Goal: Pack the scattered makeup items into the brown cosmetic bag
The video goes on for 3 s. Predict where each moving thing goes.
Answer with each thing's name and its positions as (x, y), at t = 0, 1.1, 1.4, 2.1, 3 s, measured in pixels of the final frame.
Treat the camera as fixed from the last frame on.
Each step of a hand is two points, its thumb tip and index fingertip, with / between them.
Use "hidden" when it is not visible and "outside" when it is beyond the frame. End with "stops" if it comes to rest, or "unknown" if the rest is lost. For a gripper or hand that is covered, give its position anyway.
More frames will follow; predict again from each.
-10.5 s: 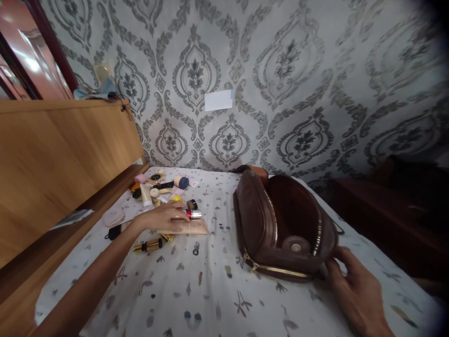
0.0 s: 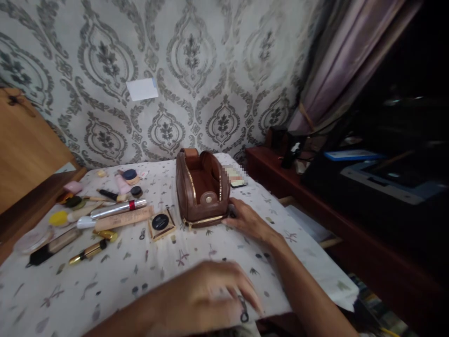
square gold makeup compact: (161, 224) (142, 214) (145, 218) (193, 201) (207, 171)
left hand: (228, 280)/(240, 287) (137, 207)/(155, 204) (146, 219)/(152, 200) (181, 198)/(183, 184) (185, 198)/(189, 184)
right hand: (223, 218)/(222, 203) (155, 241)/(157, 213) (146, 243)/(158, 206) (185, 222)/(189, 193) (213, 174)/(205, 178)

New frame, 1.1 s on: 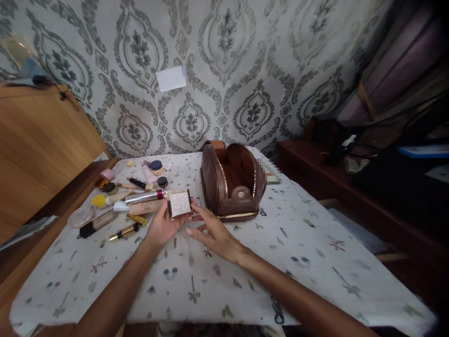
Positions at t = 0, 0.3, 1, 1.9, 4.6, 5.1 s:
square gold makeup compact: (180, 204) (183, 208) (235, 195) (254, 165) hidden hidden
left hand: (169, 197)/(185, 196) (179, 209)/(182, 191) (216, 191)/(217, 177) (217, 191)/(222, 177) stops
right hand: (188, 231)/(188, 204) (179, 231)/(188, 197) (227, 217)/(226, 186) (258, 168)/(243, 172) (218, 174)/(221, 170) (217, 179)/(219, 174)

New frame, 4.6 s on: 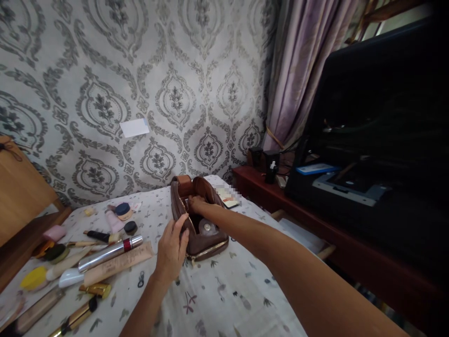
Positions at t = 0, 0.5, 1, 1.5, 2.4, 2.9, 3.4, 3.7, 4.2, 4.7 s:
left hand: (184, 230)/(187, 215) (184, 230)/(187, 215) (184, 231)/(186, 215) (185, 231)/(187, 215) (185, 232)/(186, 215) (185, 232)/(187, 215) (185, 232)/(187, 215) (186, 233)/(187, 215) (152, 245)/(155, 234) (112, 250)/(113, 246)
right hand: (187, 208)/(190, 202) (187, 213)/(188, 208) (201, 198)/(198, 200) (199, 252)/(188, 248) unknown

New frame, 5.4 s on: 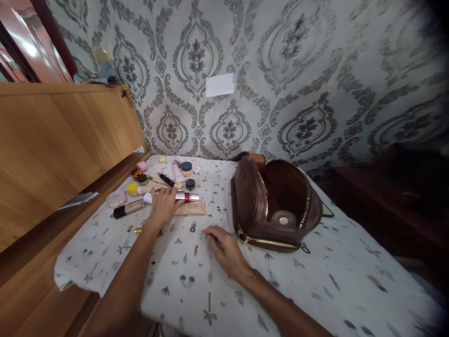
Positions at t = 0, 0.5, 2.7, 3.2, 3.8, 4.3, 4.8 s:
silver bottle with red band: (178, 197) (183, 184) (199, 212) (204, 213) stops
left hand: (182, 197)/(179, 192) (187, 187)/(186, 190) (191, 187)/(190, 192) (189, 189)/(187, 190) (186, 187)/(184, 192) (189, 191)/(190, 184) (190, 193)/(190, 182)
right hand: (210, 236)/(202, 237) (210, 234)/(205, 226) (213, 230)/(214, 227) stops

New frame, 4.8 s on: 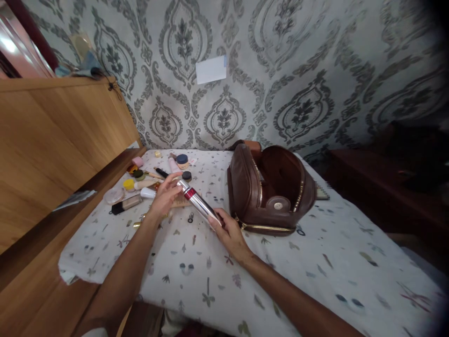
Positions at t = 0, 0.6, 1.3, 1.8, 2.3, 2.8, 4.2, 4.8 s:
silver bottle with red band: (201, 203) (199, 205) (198, 204) (195, 207) (223, 188) (227, 195) (237, 199) (242, 206)
left hand: (183, 185)/(183, 174) (181, 185)/(180, 170) (185, 185)/(181, 175) (186, 188)/(183, 176) (192, 190)/(190, 186) (202, 202)/(202, 199) (214, 215)/(219, 206) (218, 219)/(213, 200)
right hand: (209, 217)/(208, 217) (208, 217)/(207, 217) (208, 217)/(207, 218) (201, 229)/(202, 225) (240, 221)/(222, 210) (224, 227)/(228, 213) (247, 198)/(239, 190) (268, 205)/(265, 210)

